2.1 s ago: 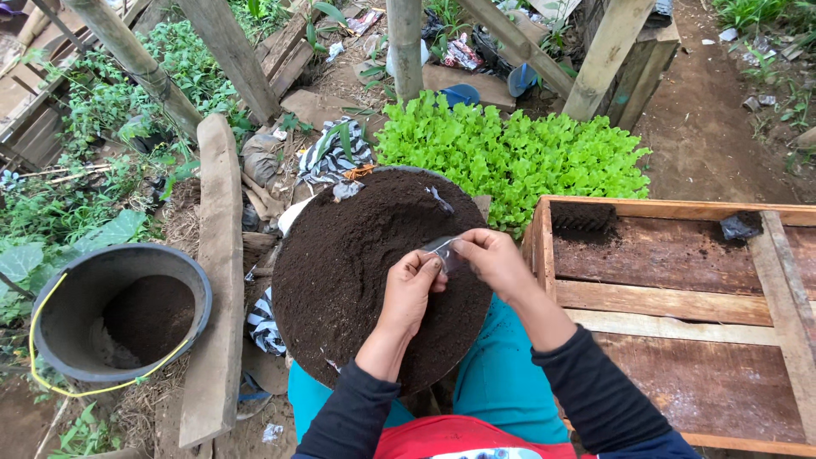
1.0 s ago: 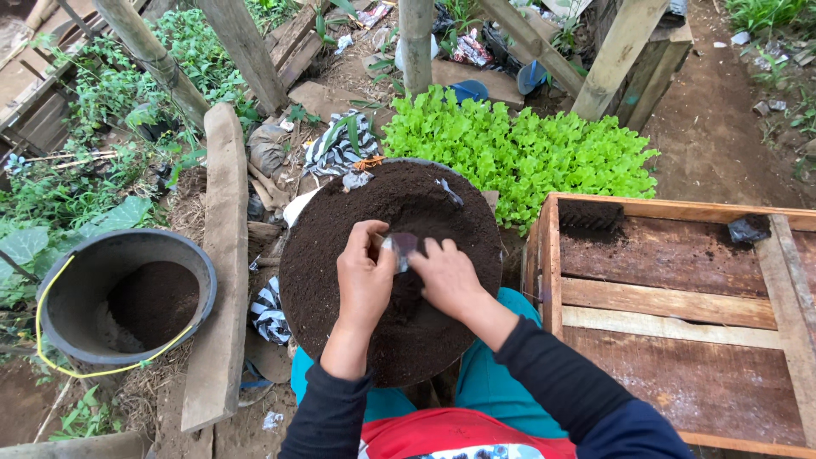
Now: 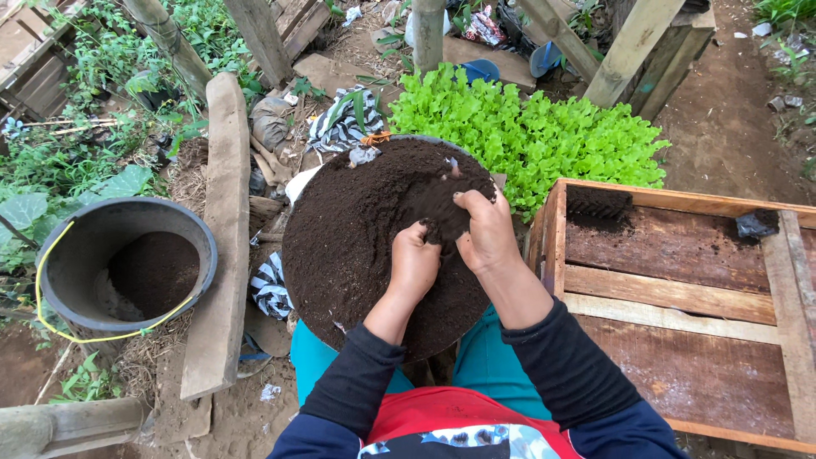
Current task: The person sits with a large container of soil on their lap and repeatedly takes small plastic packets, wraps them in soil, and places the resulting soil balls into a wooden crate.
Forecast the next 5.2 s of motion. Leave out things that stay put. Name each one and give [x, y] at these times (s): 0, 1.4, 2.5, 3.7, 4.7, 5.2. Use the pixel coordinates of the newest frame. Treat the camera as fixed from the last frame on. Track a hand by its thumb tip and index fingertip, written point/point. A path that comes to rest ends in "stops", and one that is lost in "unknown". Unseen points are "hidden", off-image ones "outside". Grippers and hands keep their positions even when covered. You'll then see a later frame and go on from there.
small clear plastic packet: [431, 235] [414, 241] [602, 194] [634, 203] stops
left hand: [434, 231]/[449, 228] [375, 210]/[410, 225] [436, 210]/[448, 218] [461, 236]/[463, 247] [455, 227]/[455, 240] [443, 235]/[444, 220]
right hand: [454, 191]/[457, 174] [425, 192]/[433, 175] [598, 202]/[609, 193] [498, 171]/[492, 166] [457, 235]/[456, 226] [451, 242]/[449, 239]

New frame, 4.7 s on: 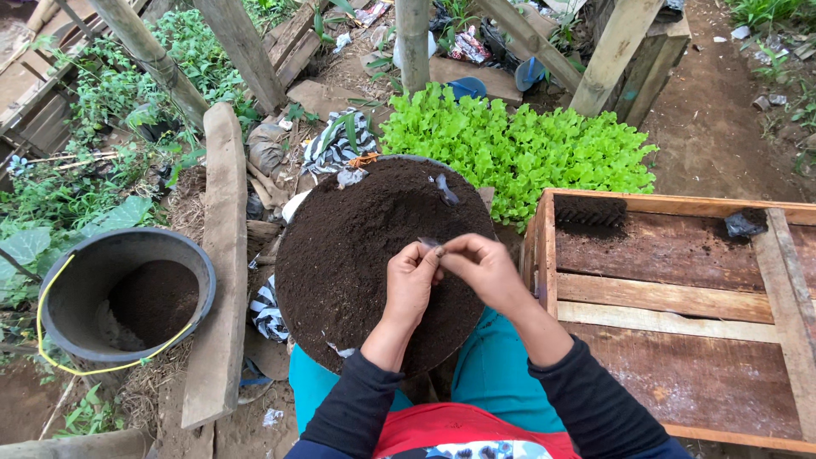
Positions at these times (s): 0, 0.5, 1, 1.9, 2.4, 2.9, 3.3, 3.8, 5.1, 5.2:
small clear plastic packet: [432, 247] [435, 258] [383, 249] [409, 249] [412, 253] [400, 258] [414, 260] [416, 247] [629, 207] [627, 212]
left hand: [441, 247]/[441, 260] [428, 256]/[429, 242] [368, 234]/[380, 227] [413, 254]/[420, 257] [403, 252]/[416, 237] [386, 218]/[400, 231] [373, 240]/[407, 245] [373, 234]/[407, 231] [429, 237]/[431, 236] [430, 239]/[433, 239]
right hand: [442, 255]/[441, 247] [436, 262]/[434, 260] [406, 258]/[400, 234] [424, 210]/[426, 189] [431, 267]/[423, 262] [413, 277]/[419, 243] [411, 204]/[423, 188] [411, 247]/[427, 224] [626, 201]/[631, 189] [590, 182]/[591, 179]

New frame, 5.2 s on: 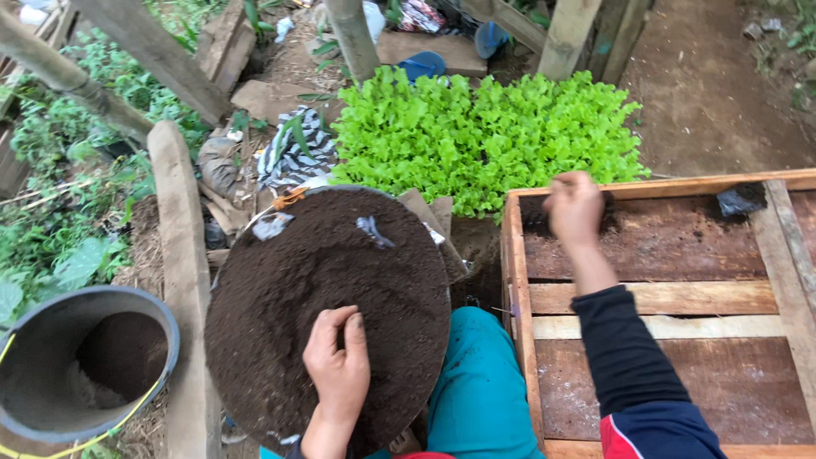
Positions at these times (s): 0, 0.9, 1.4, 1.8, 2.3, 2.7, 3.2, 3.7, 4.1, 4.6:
small clear plastic packet: hidden [377, 314] [356, 331] [340, 344] [307, 354] [336, 337] [343, 325] [327, 341] [339, 325] [340, 320]
left hand: [352, 318]/[357, 314] [370, 329]/[374, 322] [352, 319]/[362, 330] [326, 346]/[329, 339] [285, 341]/[294, 331] [317, 334]/[328, 321] [342, 329]/[356, 321] [322, 331]/[329, 318] [335, 335]/[348, 318] [342, 325]/[356, 311]
right hand: [554, 187]/[555, 182] [390, 306]/[392, 307] [363, 352]/[361, 330] [361, 317]/[359, 295] [331, 312]/[332, 287] [326, 256]/[332, 243] [326, 269]/[333, 253] [359, 268]/[358, 264] [335, 286]/[335, 272] [364, 332]/[344, 326]

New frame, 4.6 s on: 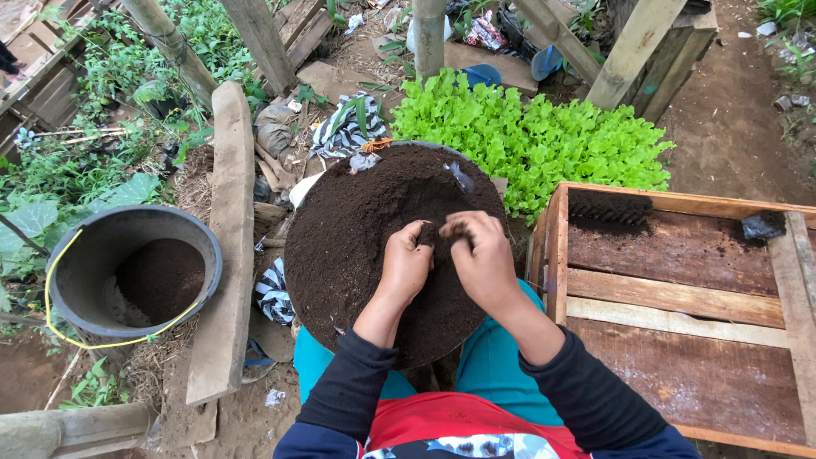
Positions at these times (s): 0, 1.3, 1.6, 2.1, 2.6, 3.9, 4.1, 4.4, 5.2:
small clear plastic packet: [428, 237] [423, 239] [421, 244] [407, 245] [430, 242] [653, 218] [657, 204] stops
left hand: [429, 242]/[444, 231] [424, 241]/[436, 232] [407, 227]/[421, 226] [394, 205]/[405, 221] [390, 214]/[427, 217] [445, 219]/[444, 224] [451, 217]/[452, 218] [452, 231]/[455, 237] [448, 234]/[449, 239]
right hand: [458, 241]/[444, 232] [449, 238]/[436, 236] [442, 257]/[436, 249] [409, 246]/[403, 219] [425, 190]/[438, 170] [655, 214]/[654, 209] [651, 201]/[657, 185] [509, 167]/[505, 163] [468, 220]/[467, 217]

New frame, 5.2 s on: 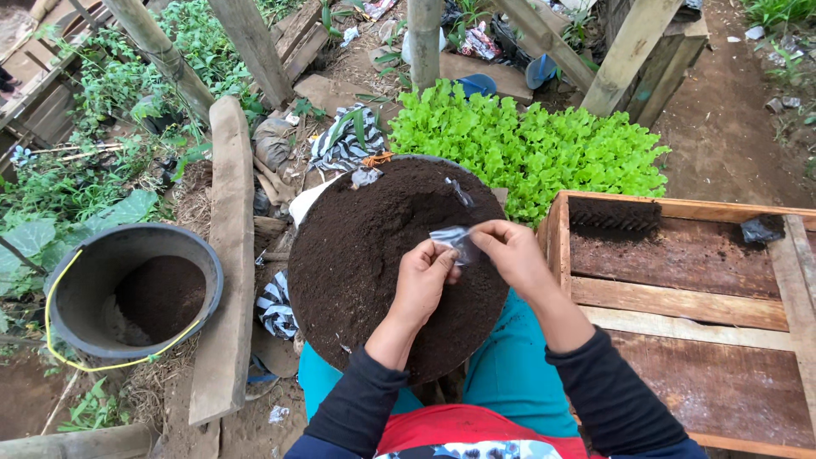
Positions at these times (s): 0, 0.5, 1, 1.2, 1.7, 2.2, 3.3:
small clear plastic packet: [453, 242] [450, 258] [425, 253] [398, 250] [420, 258] [431, 255] [416, 251]
left hand: [456, 250]/[457, 255] [441, 249]/[448, 256] [415, 246]/[420, 241] [381, 240]/[386, 226] [417, 254]/[422, 245] [434, 258]/[448, 246] [401, 215]/[415, 235]
right hand: [475, 235]/[475, 232] [463, 266]/[457, 249] [427, 301]/[419, 276] [439, 286]/[427, 256] [444, 202]/[450, 186] [454, 217]/[456, 192] [421, 258]/[422, 234]

